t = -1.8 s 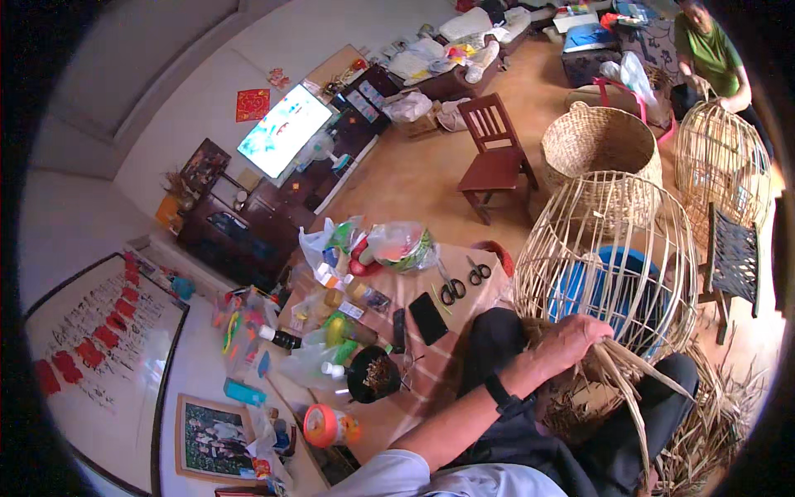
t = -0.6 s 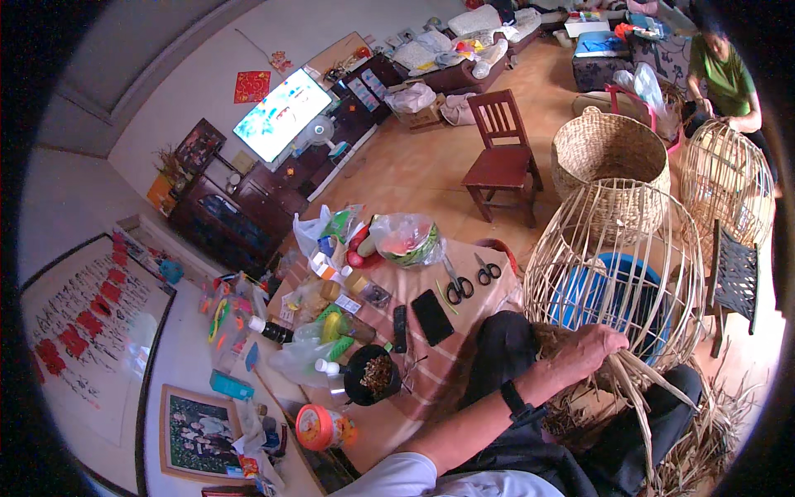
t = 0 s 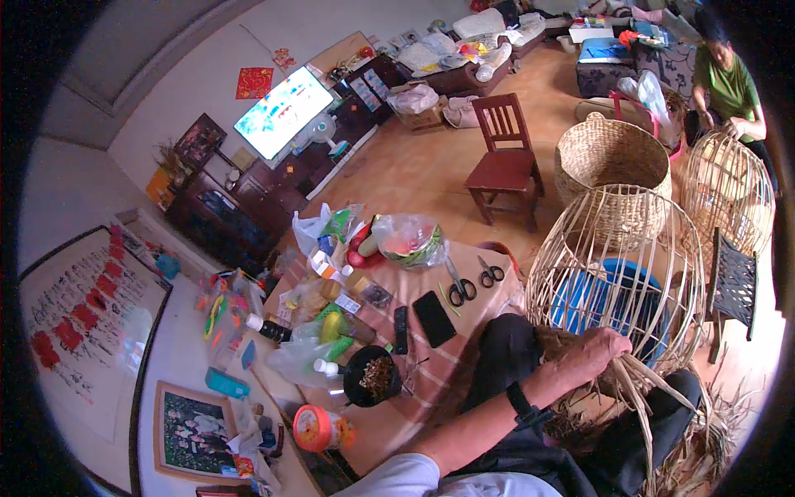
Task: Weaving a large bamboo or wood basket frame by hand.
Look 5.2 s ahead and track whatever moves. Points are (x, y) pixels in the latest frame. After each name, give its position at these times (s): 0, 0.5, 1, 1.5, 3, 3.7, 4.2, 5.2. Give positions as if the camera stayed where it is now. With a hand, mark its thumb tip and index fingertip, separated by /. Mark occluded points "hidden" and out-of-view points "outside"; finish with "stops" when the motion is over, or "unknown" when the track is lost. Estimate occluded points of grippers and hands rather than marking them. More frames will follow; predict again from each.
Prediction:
large bamboo basket frame: (615, 286) (616, 286) (618, 283) (649, 303) (651, 306) (652, 305) (622, 281) (609, 281)
long dried reed strip: hidden hidden hidden hidden outside outside (719, 413) (644, 356)
dried reed weaving strands: (638, 380) (639, 382) (637, 380) (614, 406) (612, 413) (630, 405) (640, 390) hidden
left hand: (619, 353)/(622, 353) (621, 354)/(622, 353) (616, 352)/(618, 351) (596, 340)/(605, 335) (595, 335)/(601, 330) (614, 348)/(620, 342) (623, 346)/(624, 341) (630, 337)/(626, 343)
right hand: (660, 455)/(663, 456) (661, 455)/(662, 457) (658, 461)/(658, 464) (613, 484)/(624, 478) outside outside/(614, 496) (710, 441)/(712, 436) (657, 371)/(660, 374)

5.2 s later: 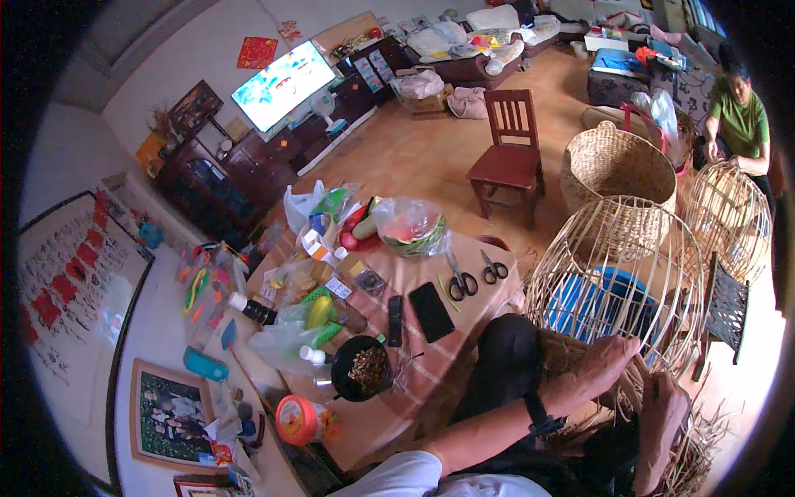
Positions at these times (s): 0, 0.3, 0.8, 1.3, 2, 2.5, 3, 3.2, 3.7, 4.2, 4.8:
large bamboo basket frame: (616, 292) (617, 293) (613, 293) (634, 301) (641, 306) (638, 304) (629, 292) (617, 292) stops
long dried reed strip: (642, 369) (644, 370) (635, 367) (632, 378) (639, 391) (653, 391) (642, 377) (639, 370) (652, 369) (657, 367) (702, 327)
dried reed weaving strands: hidden hidden hidden (619, 393) (627, 409) (621, 395) hidden hidden hidden hidden hidden
left hand: (632, 349)/(627, 355) (635, 348)/(626, 355) (630, 351)/(627, 353) (616, 365)/(620, 362) (620, 363)/(635, 353) (618, 362)/(626, 359) (619, 378)/(630, 373) (620, 370)/(621, 366) (627, 367)/(624, 366) (630, 363)/(624, 365) (618, 385)/(631, 363)
right hand: (653, 385)/(655, 388) (652, 380)/(656, 385) (637, 376)/(646, 381) (636, 393)/(646, 385) (640, 404)/(646, 401) (613, 404)/(630, 392) (647, 389)/(649, 379) (644, 382)/(649, 373) (640, 397)/(643, 395) (642, 368)/(652, 356) (647, 352)/(652, 347)

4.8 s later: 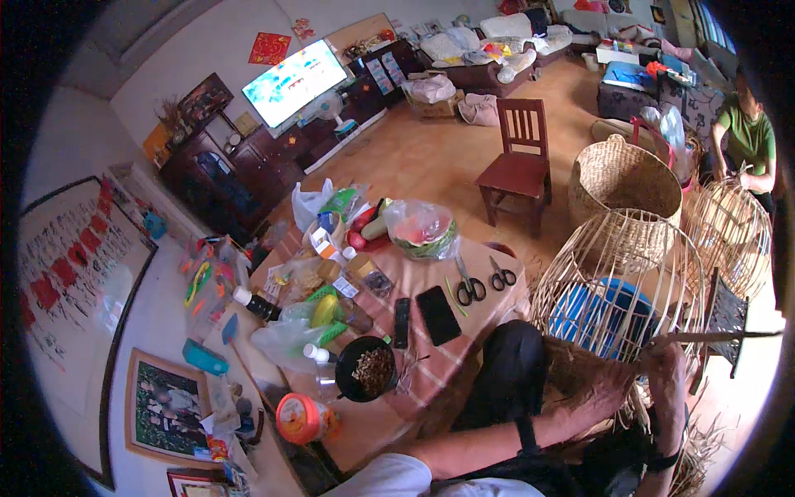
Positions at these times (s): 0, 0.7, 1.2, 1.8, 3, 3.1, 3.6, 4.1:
long dried reed strip: (702, 337) (667, 405) (675, 398) (605, 295) (605, 316) (616, 310) (623, 335) (658, 372)
left hand: (618, 392)/(632, 370) (624, 378)/(630, 364) (623, 380)/(634, 364) (639, 382)/(634, 379) (637, 378)/(637, 372) (635, 372)/(634, 373) (643, 377)/(633, 377) (643, 376)/(630, 376)
right hand: (648, 361)/(652, 355) (633, 381)/(639, 372) (645, 366)/(650, 358) (650, 383)/(656, 386) (650, 389)/(657, 378) (649, 384)/(657, 376) (664, 402)/(670, 395) (690, 420)/(695, 415)

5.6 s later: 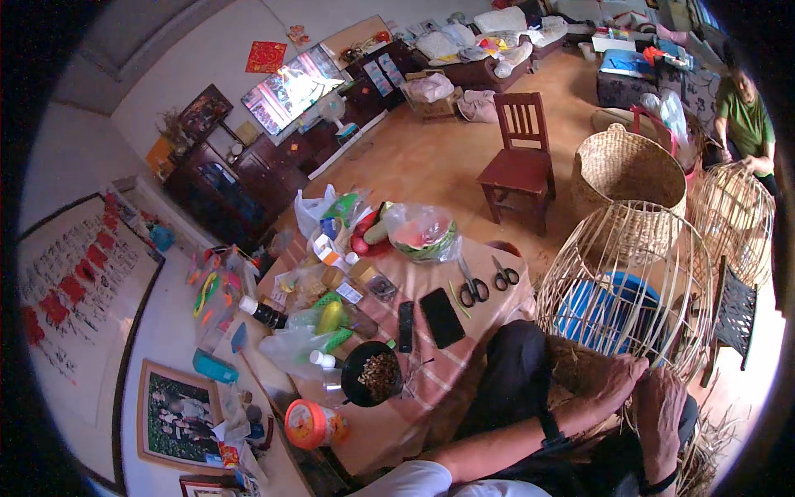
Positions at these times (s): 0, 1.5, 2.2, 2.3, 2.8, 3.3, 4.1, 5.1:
dried reed weaving strands: hidden (618, 383) (611, 377) (603, 384) (601, 386) (642, 368) (689, 345) (606, 362)
left hand: (640, 369)/(640, 367) (619, 347)/(608, 355) (601, 354)/(617, 344) (591, 349)/(608, 344) (587, 355)/(608, 349) (606, 367)/(612, 351) (608, 358)/(617, 338) (617, 379)/(624, 348)
right hand: (649, 386)/(654, 380) (616, 374)/(628, 381) (614, 374)/(628, 372) (625, 382)/(635, 376) (593, 406)/(599, 402) (672, 391)/(662, 380) (641, 344)/(644, 339) (630, 351)/(626, 341)

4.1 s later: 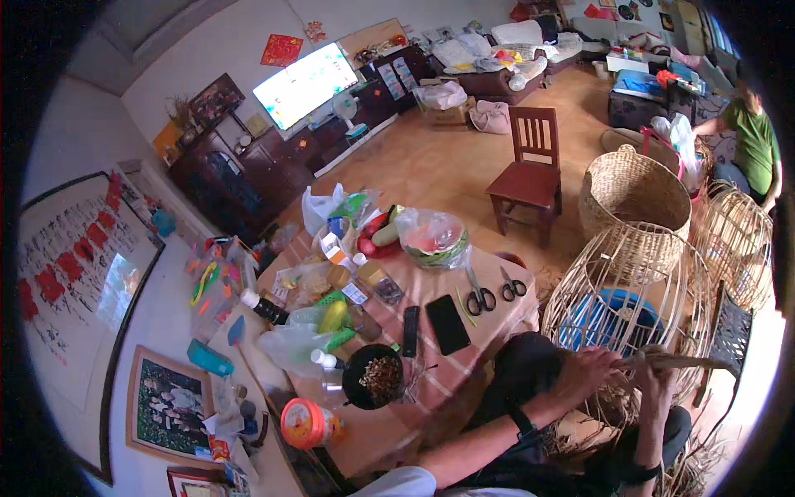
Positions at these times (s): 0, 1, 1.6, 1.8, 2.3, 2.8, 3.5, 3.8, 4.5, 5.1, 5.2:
large bamboo basket frame: (627, 317) (628, 318) (628, 318) (627, 317) (628, 317) (626, 316) (627, 316) (627, 316) (643, 323) (627, 318) (630, 319)
dried reed weaving strands: (686, 362) (605, 376) (601, 383) (608, 369) (599, 335) (627, 361) (638, 359) (636, 376) (617, 415) (632, 402) (636, 402)
left hand: (607, 372)/(617, 353) (615, 393)/(623, 364) (610, 386)/(620, 368) (607, 380)/(618, 365) (605, 380)/(621, 365) (617, 371)/(618, 369) (623, 374)/(619, 368) (625, 375)/(616, 371) (608, 372)/(611, 368) (615, 378)/(624, 365) (618, 376)/(620, 368)
right hand: (641, 359)/(643, 355) (629, 366)/(626, 356) (634, 371)/(633, 372) (635, 370)/(632, 371) (629, 375)/(638, 359) (639, 365)/(649, 365) (645, 388)/(656, 386) (635, 408)/(645, 397) (633, 425)/(621, 446) (675, 417)/(661, 419) (681, 418)/(669, 419)

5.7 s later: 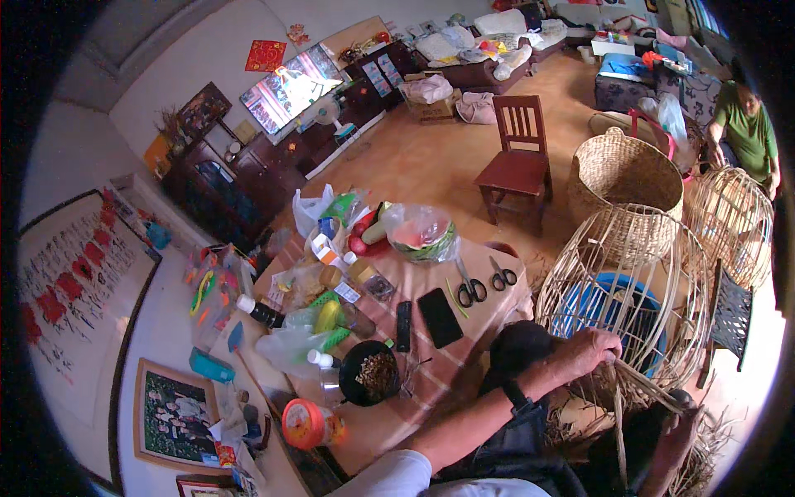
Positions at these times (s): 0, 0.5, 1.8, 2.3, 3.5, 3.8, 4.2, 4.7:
dried reed weaving strands: (643, 385) (610, 402) (714, 328) (701, 255) (663, 252) (653, 251) (656, 257) (674, 250)
left hand: (614, 358)/(613, 353) (607, 352)/(611, 350) (609, 358)/(621, 350) (607, 363)/(634, 332) (623, 356)/(631, 331) (617, 354)/(620, 331) stops
right hand: (686, 416)/(697, 399) (601, 426)/(601, 413) (643, 363)/(652, 349) (658, 316)/(662, 305) (674, 319)/(678, 304) (654, 332)/(667, 315) (648, 331)/(662, 316) (648, 320)/(649, 331)

